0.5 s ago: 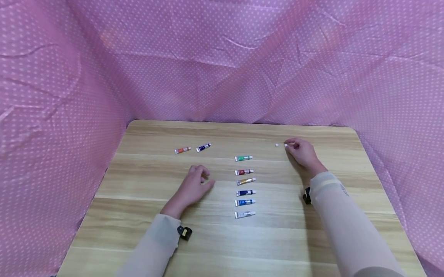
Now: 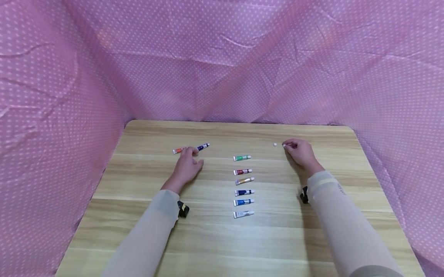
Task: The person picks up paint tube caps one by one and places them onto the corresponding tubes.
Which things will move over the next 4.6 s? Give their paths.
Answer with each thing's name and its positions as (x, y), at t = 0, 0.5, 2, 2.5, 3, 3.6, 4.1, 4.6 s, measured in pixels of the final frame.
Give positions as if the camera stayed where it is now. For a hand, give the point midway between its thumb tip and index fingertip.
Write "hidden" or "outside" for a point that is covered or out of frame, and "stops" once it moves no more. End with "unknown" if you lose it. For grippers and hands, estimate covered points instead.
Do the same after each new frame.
purple paint tube: (203, 147) (203, 147) (204, 149) (204, 152) (204, 161) (210, 173) (222, 183) (237, 194)
small white cap: (284, 145) (285, 145) (294, 141) (303, 141) (313, 147) (308, 154) (290, 171) (271, 190)
left hand: (198, 157) (197, 148) (197, 151) (197, 154) (197, 163) (204, 173) (215, 183) (230, 193)
right hand: (280, 145) (282, 145) (290, 141) (297, 141) (305, 144) (301, 154) (284, 170) (266, 189)

